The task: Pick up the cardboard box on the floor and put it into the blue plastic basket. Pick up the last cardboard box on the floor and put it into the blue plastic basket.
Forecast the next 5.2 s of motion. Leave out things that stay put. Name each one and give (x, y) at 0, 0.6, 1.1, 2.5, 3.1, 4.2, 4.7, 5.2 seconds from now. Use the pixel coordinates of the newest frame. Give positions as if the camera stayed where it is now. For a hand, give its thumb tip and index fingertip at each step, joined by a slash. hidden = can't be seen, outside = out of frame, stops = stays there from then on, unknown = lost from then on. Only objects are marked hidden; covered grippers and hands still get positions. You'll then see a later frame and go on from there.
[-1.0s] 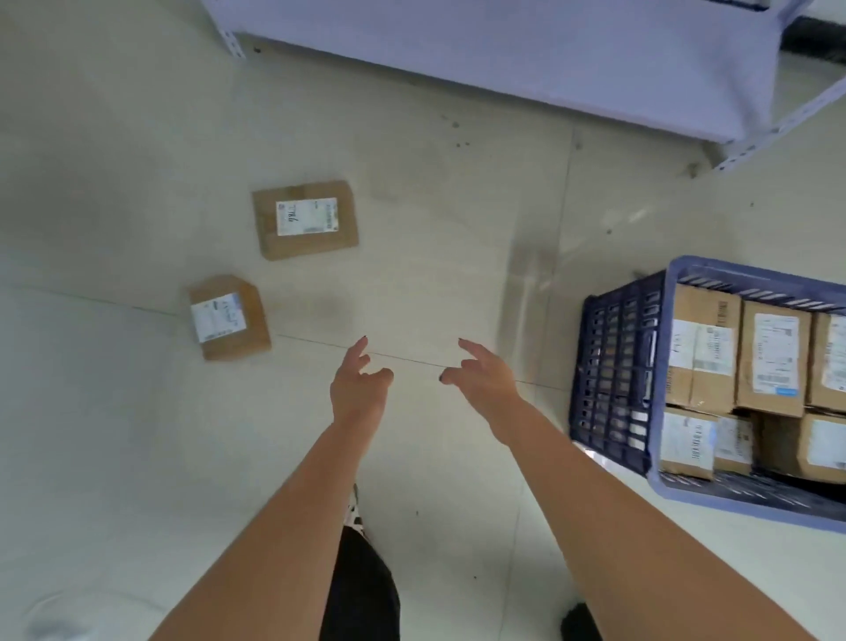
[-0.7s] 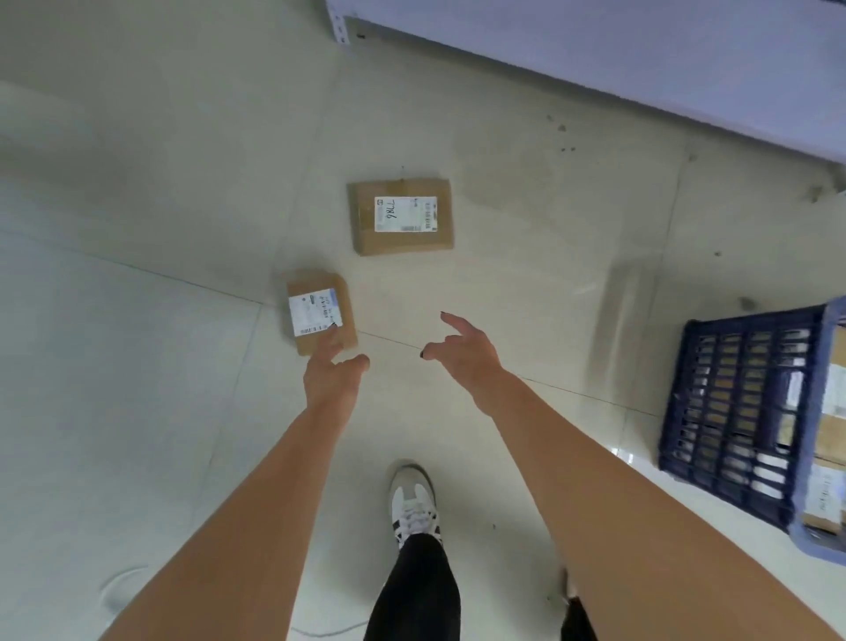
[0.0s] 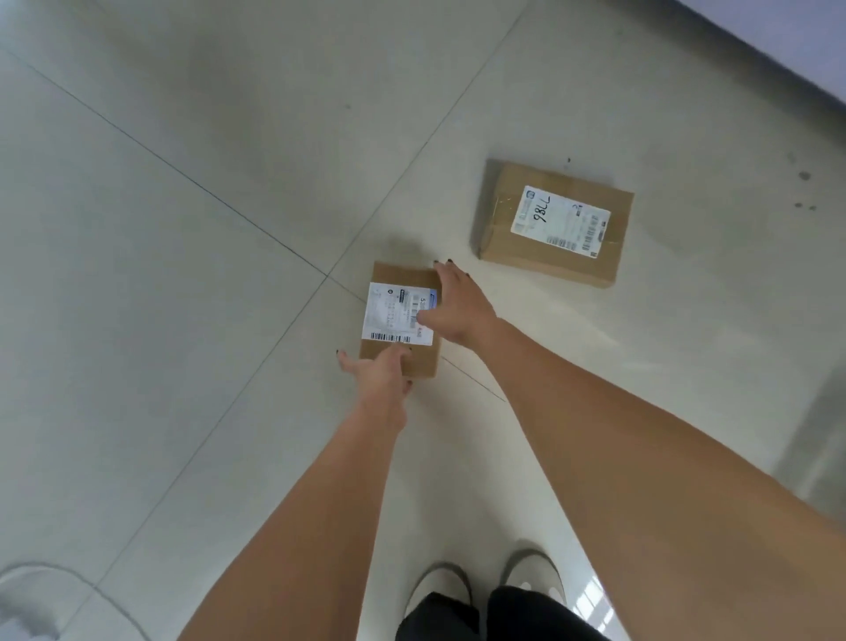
small cardboard box with white label: (400, 320) (646, 367) hidden outside outside outside outside outside
left hand: (408, 352)/(350, 347) (645, 415)/(595, 321) unknown
right hand: (420, 318)/(438, 262) (715, 423)/(747, 359) unknown

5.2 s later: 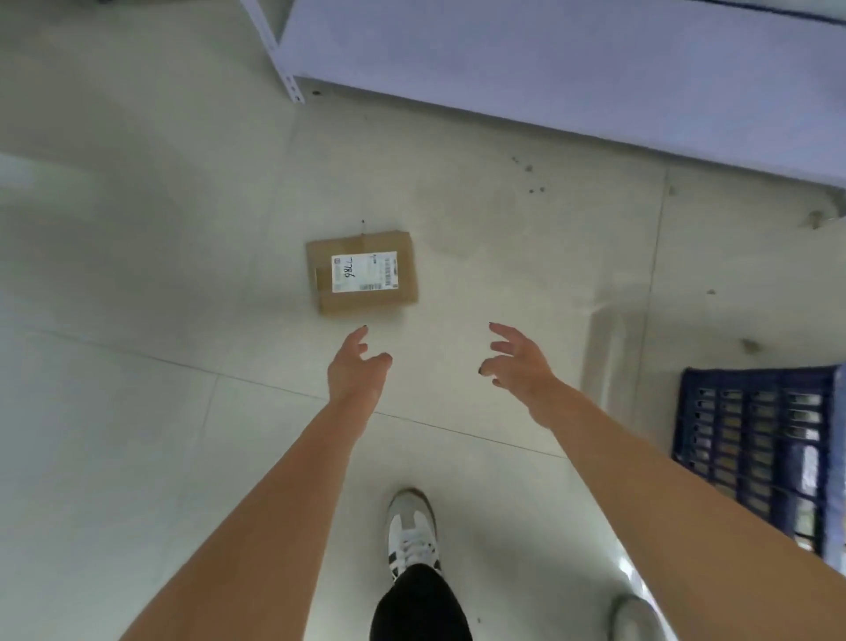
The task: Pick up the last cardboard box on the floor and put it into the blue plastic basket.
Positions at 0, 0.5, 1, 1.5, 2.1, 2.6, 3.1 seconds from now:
flat cardboard box marked 7786: (362, 272) (367, 271) (423, 313) (598, 321) outside outside (800, 424)
left hand: (381, 355)/(365, 324) (337, 308)/(317, 290) (383, 323)/(356, 321) (595, 379)/(564, 346) outside outside outside
right hand: (479, 372)/(483, 328) (403, 314)/(423, 277) (480, 346)/(487, 307) (766, 441)/(760, 379) outside outside outside

